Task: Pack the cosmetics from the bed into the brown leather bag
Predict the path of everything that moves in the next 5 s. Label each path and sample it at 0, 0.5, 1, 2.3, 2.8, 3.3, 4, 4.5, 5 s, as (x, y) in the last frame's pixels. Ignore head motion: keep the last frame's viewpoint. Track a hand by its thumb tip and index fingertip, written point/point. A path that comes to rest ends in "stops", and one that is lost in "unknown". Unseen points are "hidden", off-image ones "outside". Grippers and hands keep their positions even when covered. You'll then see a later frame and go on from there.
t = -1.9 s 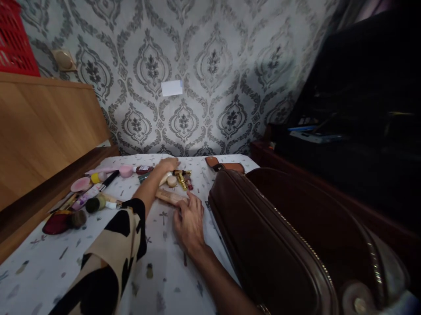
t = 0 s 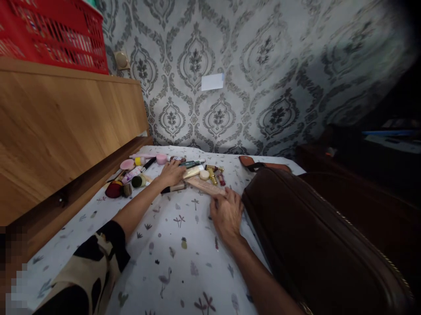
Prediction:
beige foundation bottle with black cap: (174, 187) (174, 187) (174, 187) (178, 197) (177, 211) (178, 209) (183, 204) (196, 195) (195, 195)
right hand: (215, 199)/(212, 199) (207, 198)/(204, 196) (203, 199)/(200, 198) (200, 201)/(200, 194) (187, 213)/(187, 199) (182, 218)/(185, 203) (187, 209)/(189, 203) (201, 200)/(200, 193) (197, 200)/(197, 203)

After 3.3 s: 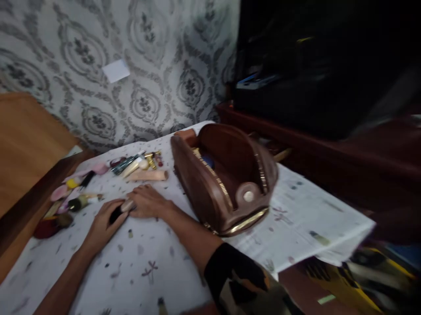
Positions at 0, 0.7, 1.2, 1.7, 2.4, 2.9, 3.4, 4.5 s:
beige foundation bottle with black cap: (122, 209) (124, 203) (135, 189) stops
dark red bottle with white cap: (117, 163) (117, 163) (117, 163) (117, 163) (117, 163) (122, 161) hidden (105, 173)
left hand: (127, 213)/(126, 203) (121, 209)/(119, 198) (118, 212)/(120, 201) (119, 212)/(123, 207) (122, 172)/(122, 164) (117, 166)/(123, 157) (122, 163)/(124, 158) (105, 179)/(105, 176)
right hand: (128, 215)/(128, 200) (133, 204)/(133, 198) (141, 190)/(140, 184) (137, 192)/(140, 194) stops

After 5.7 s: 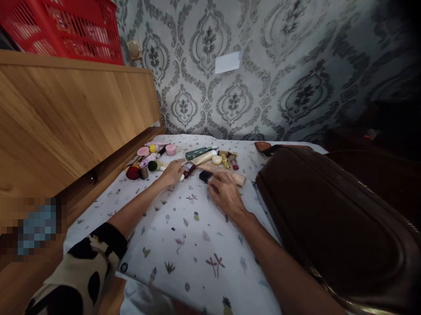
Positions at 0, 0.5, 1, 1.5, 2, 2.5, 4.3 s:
dark red bottle with white cap: (188, 172) (186, 183) (190, 191) (187, 191) (185, 190) (188, 189) (332, 163)
left hand: (183, 167)/(186, 161) (192, 171)/(188, 168) (185, 177)/(181, 184) (185, 180)/(183, 187) (189, 177)/(190, 191) (199, 201)/(198, 186) unknown
right hand: (210, 184)/(207, 186) (203, 188)/(201, 189) (194, 198)/(197, 190) (191, 198)/(199, 195) (197, 184)/(202, 183) (199, 181)/(202, 180) (272, 141)/(269, 140)

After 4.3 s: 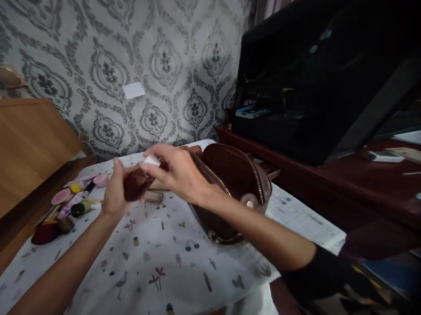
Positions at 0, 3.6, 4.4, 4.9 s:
dark red bottle with white cap: (140, 179) hidden hidden (209, 158)
right hand: (137, 164)/(143, 162) (206, 156)/(204, 154) (209, 156)/(206, 155) (211, 157)/(206, 153)

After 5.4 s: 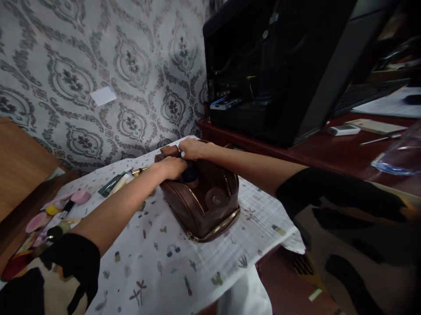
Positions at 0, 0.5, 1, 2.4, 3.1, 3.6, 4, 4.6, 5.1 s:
small round pink jar: (80, 197) (80, 197) (80, 197) (80, 197) (85, 194) (87, 199) (90, 201) (102, 209) (109, 205)
right hand: (185, 159)/(181, 153) (186, 158)/(181, 153) (187, 152)/(184, 151) (61, 285)/(27, 283) (89, 234)/(103, 232) (90, 235)/(104, 235) (92, 235)/(105, 236) (91, 234)/(104, 234) (96, 226)/(109, 226)

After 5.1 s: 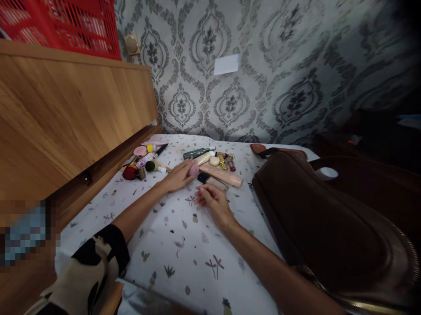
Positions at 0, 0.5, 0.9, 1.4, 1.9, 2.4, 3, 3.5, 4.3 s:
small round pink jar: (193, 170) (186, 183) (187, 188) (190, 194) (190, 193) (189, 193) (187, 193) (191, 192) (371, 179)
left hand: (194, 176)/(195, 162) (186, 174)/(190, 177) (191, 199)/(189, 178) (199, 208)/(194, 183) (198, 207)/(191, 186) (197, 206)/(191, 186) (196, 204)/(193, 183) (195, 203)/(190, 181) (330, 199)/(297, 165)
right hand: (198, 186)/(196, 190) (199, 186)/(198, 189) (195, 188)/(194, 183) (191, 194)/(192, 185) (191, 195)/(193, 186) (191, 196)/(193, 185) (187, 202)/(193, 182) (186, 203)/(191, 183) (335, 194)/(339, 150)

